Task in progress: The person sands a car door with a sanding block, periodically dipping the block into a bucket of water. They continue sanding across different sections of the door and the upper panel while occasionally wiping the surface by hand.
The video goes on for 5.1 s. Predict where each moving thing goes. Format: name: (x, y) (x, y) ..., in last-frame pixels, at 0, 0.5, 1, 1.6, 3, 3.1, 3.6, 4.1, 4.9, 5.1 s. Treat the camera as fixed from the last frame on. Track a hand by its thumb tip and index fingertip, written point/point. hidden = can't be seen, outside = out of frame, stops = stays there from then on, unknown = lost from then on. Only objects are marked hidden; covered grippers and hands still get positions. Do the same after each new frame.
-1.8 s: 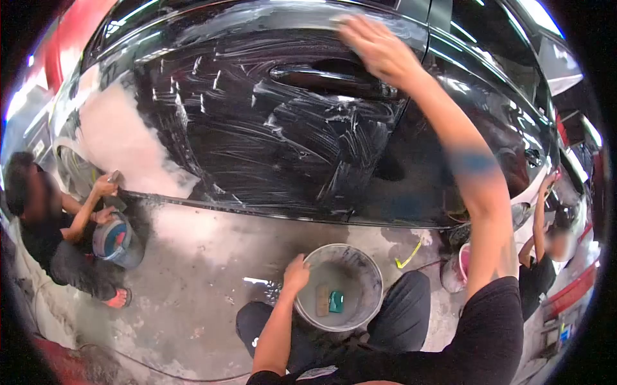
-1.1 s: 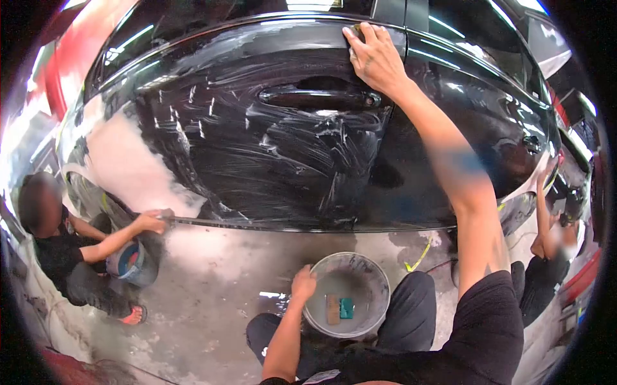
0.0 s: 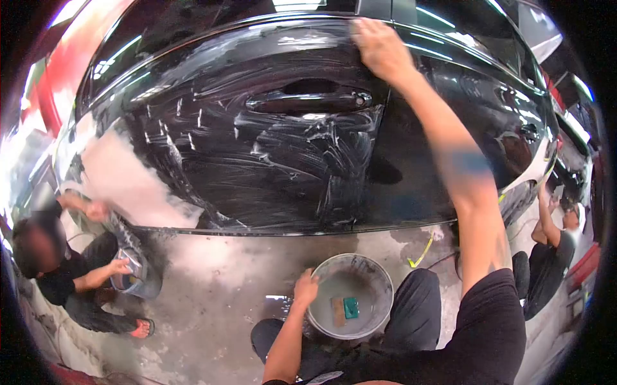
sanding block wrapped in grey sandpaper: (358, 33) (344, 30) (352, 30) (356, 31) (370, 38) (370, 44) (373, 36) (366, 47) (336, 252) (343, 299)
right hand: (355, 34)/(355, 22) (339, 36)/(343, 24) (355, 35)/(354, 23) (352, 40)/(349, 21) (369, 55)/(368, 30) (370, 58)/(370, 33) (378, 52)/(380, 30) (360, 59)/(367, 35) (343, 262)/(336, 247) (347, 299)/(344, 297)

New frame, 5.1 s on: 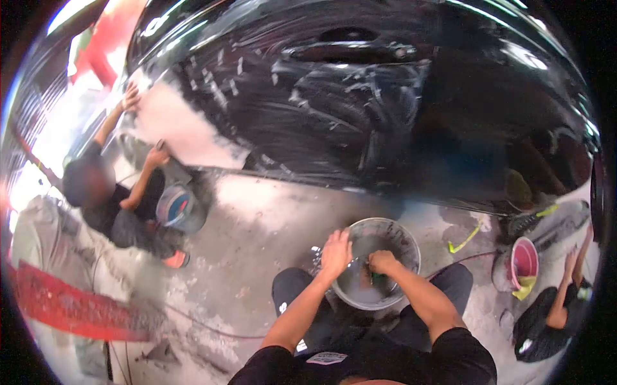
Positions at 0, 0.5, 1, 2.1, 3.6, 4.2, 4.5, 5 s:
sanding block wrapped in grey sandpaper: (370, 265) (371, 261) (372, 256) (353, 227) (407, 3) (413, 12) (420, 8) (412, 11)
left hand: (349, 244)/(347, 230) (346, 240)/(345, 228) (365, 241)/(366, 242) (344, 222)/(344, 220) (403, 29)/(424, 11) (383, 19)/(427, 14) (401, 15)/(441, 13) (384, 16)/(430, 22)
right hand: (374, 265)/(372, 263) (368, 266)/(363, 261) (376, 258)/(371, 242) (390, 236)/(393, 229) (396, 237)/(403, 224) stops

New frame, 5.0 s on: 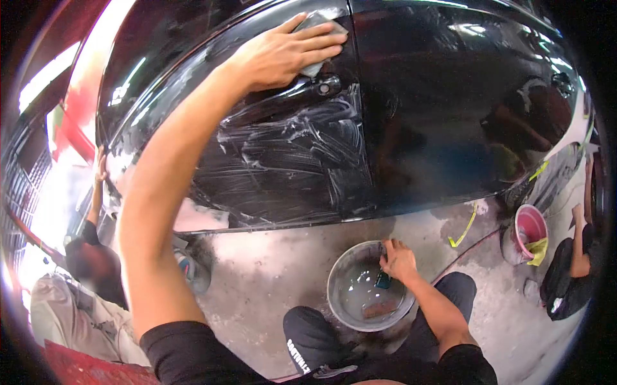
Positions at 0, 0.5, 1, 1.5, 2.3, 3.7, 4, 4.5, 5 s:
sanding block wrapped in grey sandpaper: (319, 40) (272, 53) (288, 46) (316, 37) (166, 95) (189, 67) (190, 72) (162, 114) (184, 83)
left hand: (294, 58)/(341, 44) (263, 72)/(300, 48) (270, 64)/(309, 41) (299, 56)/(339, 33) (183, 82)/(177, 69) (194, 65)/(197, 60) (193, 72)/(192, 60) (162, 107)/(159, 98) (188, 78)/(180, 69)

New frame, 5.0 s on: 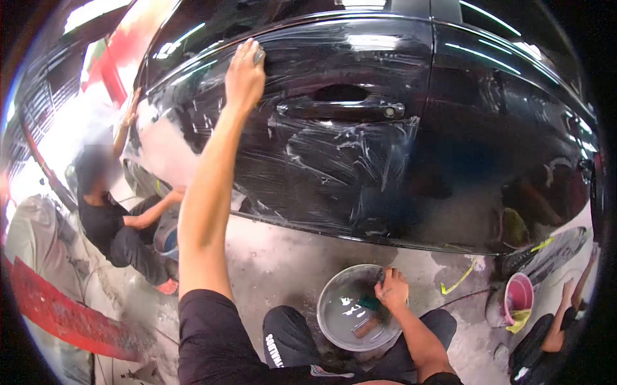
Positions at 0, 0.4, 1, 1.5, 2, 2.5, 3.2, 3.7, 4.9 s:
sanding block wrapped in grey sandpaper: (255, 56) (281, 39) (363, 30) (421, 37) (293, 46) (288, 53) (238, 55) (222, 53) (280, 49)
left hand: (263, 53)/(256, 41) (286, 40)/(289, 30) (375, 30)/(372, 22) (426, 41)/(426, 29) (303, 45)/(295, 36) (299, 47)/(284, 42) (243, 53)/(237, 47) (226, 51)/(226, 58) (280, 53)/(272, 36)

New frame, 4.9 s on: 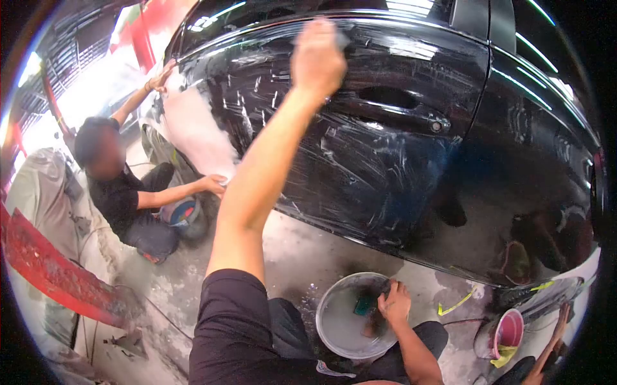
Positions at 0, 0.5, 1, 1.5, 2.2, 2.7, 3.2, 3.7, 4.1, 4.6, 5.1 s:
sanding block wrapped in grey sandpaper: (334, 38) (279, 54) (263, 53) (257, 50) (299, 59) (267, 85) (335, 215) (346, 255) (352, 278) (358, 299) (354, 296)
left hand: (334, 42)/(327, 23) (287, 52)/(280, 41) (270, 49)/(262, 38) (273, 44)/(269, 43) (311, 61)/(302, 44) (277, 82)/(263, 66) (333, 228)/(334, 216) (368, 319)/(370, 312) (367, 309)/(367, 308) (357, 292)/(357, 286) (353, 296)/(353, 293)
right hand: (383, 295)/(394, 280) (383, 294)/(394, 280) (384, 294)/(394, 280) (384, 294)/(394, 279) (383, 294)/(394, 278) (382, 293)/(393, 277) (385, 293)/(394, 279) (387, 292)/(394, 276) (386, 291)/(393, 277) (381, 292)/(391, 280) (356, 304)/(360, 302)

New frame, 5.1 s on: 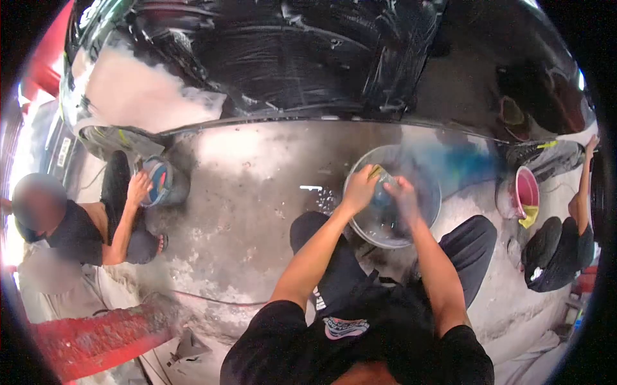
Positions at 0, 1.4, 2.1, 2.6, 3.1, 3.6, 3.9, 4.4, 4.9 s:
sanding block wrapped in grey sandpaper: (380, 177) (387, 171) (380, 171) (276, 90) (293, 92) (305, 101) (355, 102) (345, 105) (349, 114)
left hand: (380, 176)/(377, 173) (354, 181)/(347, 172) (356, 171)/(350, 171) (353, 176)/(350, 172) (352, 177)/(350, 175) (354, 175)/(351, 174) (353, 175)/(350, 172) (354, 175)/(352, 169) (355, 173)/(356, 172)
right hand: (385, 185)/(387, 182) (394, 167)/(382, 159) (379, 171)/(370, 169) (303, 106)/(277, 101) (315, 106)/(293, 99) (321, 116)/(301, 109) (370, 119)/(350, 110) (367, 119)/(346, 114) (371, 125)/(350, 122)

